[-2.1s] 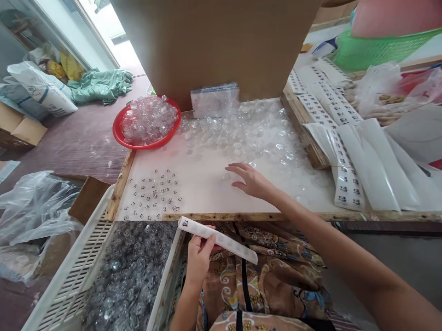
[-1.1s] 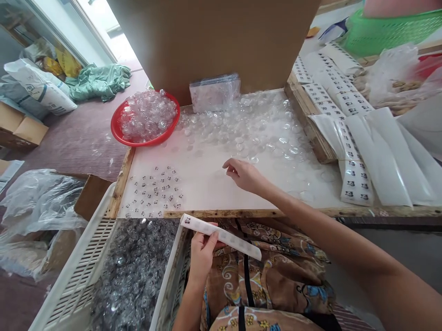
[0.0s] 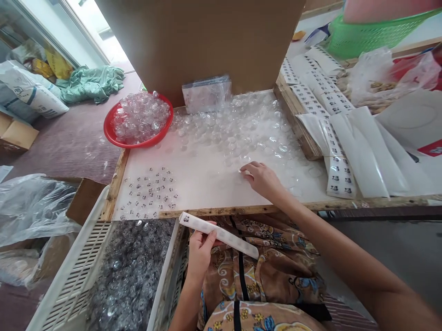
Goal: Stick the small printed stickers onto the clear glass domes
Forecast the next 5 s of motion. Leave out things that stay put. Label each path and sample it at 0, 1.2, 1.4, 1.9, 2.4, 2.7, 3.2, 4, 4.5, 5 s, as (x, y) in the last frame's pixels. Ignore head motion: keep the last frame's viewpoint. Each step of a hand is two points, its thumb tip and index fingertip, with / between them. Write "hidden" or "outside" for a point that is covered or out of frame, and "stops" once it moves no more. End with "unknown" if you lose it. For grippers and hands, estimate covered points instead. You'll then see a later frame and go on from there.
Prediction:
white sticker backing strip: (219, 235) (218, 235) (219, 234) (222, 234) (216, 230) (222, 232) (222, 234) (218, 232) (174, 277) (198, 280)
clear glass dome with sticker: hidden hidden hidden hidden hidden hidden (256, 185) (197, 204) stops
left hand: (217, 230)/(216, 225) (216, 231)/(216, 225) (217, 230)/(217, 225) (217, 229)/(217, 224) (221, 234)/(221, 232) (219, 227)/(219, 222) (220, 230)/(220, 225) (217, 228)/(216, 223) (170, 233)/(180, 237) (197, 250)/(211, 269)
right hand: (247, 174)/(241, 172) (254, 163)/(252, 162) (262, 161)/(260, 161) (250, 183)/(254, 181) (195, 218)/(195, 220) (222, 187)/(226, 189) (258, 182)/(262, 187) (209, 201)/(206, 203) (214, 212)/(211, 207) (204, 232)/(205, 234)

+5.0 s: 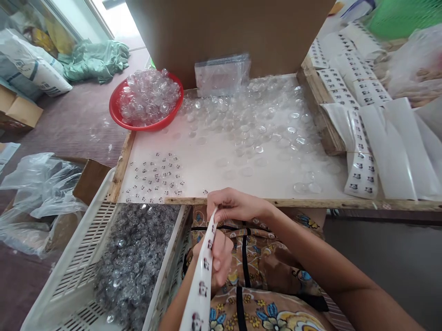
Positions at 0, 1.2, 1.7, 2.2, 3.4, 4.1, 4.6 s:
white sticker backing strip: (204, 267) (173, 221) (174, 220) (177, 219) (180, 218) stops
clear glass dome with sticker: hidden (233, 174) (222, 177) (218, 183) stops
left hand: (204, 238)/(216, 256) (192, 211)/(192, 203) (194, 211)/(194, 204) (198, 211)/(197, 202) stops
right hand: (213, 221)/(213, 222) (235, 171)/(237, 172) (224, 175)/(219, 174) (213, 203)/(212, 207) (237, 177)/(233, 173) (209, 206)/(208, 211) (225, 159)/(225, 161)

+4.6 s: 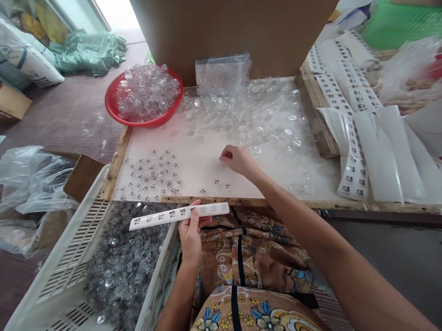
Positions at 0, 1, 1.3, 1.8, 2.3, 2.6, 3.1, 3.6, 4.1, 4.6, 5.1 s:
white sticker backing strip: (180, 215) (186, 215) (189, 212) (192, 211) (194, 213) (192, 213) (195, 212) stops
clear glass dome with sticker: (221, 160) (214, 171) stops
clear glass dome with sticker: hidden hidden hidden (260, 162) (251, 172) (230, 191) stops
clear glass dome with sticker: hidden hidden hidden hidden hidden hidden hidden hidden (244, 177) (215, 183) (215, 183)
right hand: (223, 159)/(223, 160) (211, 207)/(203, 207) (215, 196)/(214, 200) (263, 161)/(265, 163) (251, 172)/(251, 162) (240, 170)/(234, 165) (209, 210)/(203, 206) (225, 189)/(227, 191) (245, 176)/(246, 178) (227, 169)/(223, 167) (244, 166)/(245, 162)

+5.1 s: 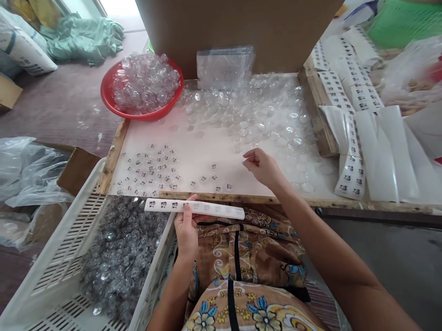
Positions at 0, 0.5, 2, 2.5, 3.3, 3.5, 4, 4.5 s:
white sticker backing strip: (195, 208) (201, 210) (208, 210) (208, 211) (204, 210) (209, 211) stops
clear glass dome with sticker: hidden hidden (244, 160) (228, 168) (222, 174) stops
left hand: (188, 204)/(195, 196) (194, 206)/(202, 200) (213, 210)/(213, 204) (214, 211)/(213, 205) (210, 210)/(210, 205) (214, 211)/(214, 206) (215, 211)/(214, 206) (217, 212)/(218, 208)
right hand: (243, 163)/(244, 159) (249, 169)/(250, 166) (246, 158)/(249, 160) (232, 166)/(231, 161) (250, 157)/(253, 157) (254, 159)/(253, 155) (246, 162)/(241, 162) (237, 172)/(235, 170)

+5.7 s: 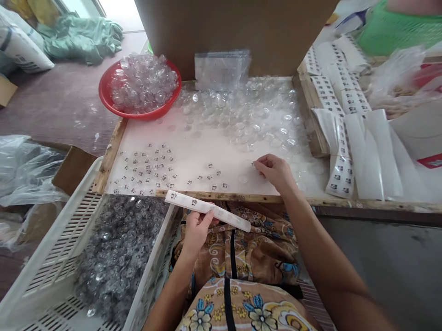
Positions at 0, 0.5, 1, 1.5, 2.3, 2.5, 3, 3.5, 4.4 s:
clear glass dome with sticker: (253, 165) (248, 162) (227, 168) stops
right hand: (253, 164)/(256, 167) (251, 162)/(251, 161) (241, 182)/(240, 174) (242, 175)/(242, 169) (242, 171)/(245, 174) (244, 174)/(246, 177) (239, 175)/(236, 176) stops

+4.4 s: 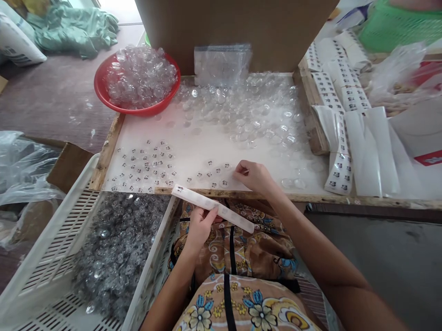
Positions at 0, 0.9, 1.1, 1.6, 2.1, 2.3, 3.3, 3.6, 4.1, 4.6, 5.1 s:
white sticker backing strip: (213, 207) (211, 204) (216, 199) (225, 195) (230, 197) (233, 199) (228, 198) (226, 200) (229, 201) stops
left hand: (219, 209)/(219, 205) (219, 205)/(218, 203) (225, 201)/(224, 199) (236, 197)/(236, 197) (241, 198)/(241, 197) (245, 199)/(243, 201) (237, 199)/(238, 202) (235, 200)/(238, 202) (237, 202)/(238, 205) stops
right hand: (238, 174)/(238, 176) (225, 167)/(221, 161) (277, 178)/(283, 162) (276, 159)/(274, 154) (261, 174)/(259, 164) (261, 173)/(254, 167) (242, 156)/(239, 150) (248, 155)/(241, 151) (250, 171)/(245, 162) (250, 177)/(245, 173) (250, 174)/(245, 172)

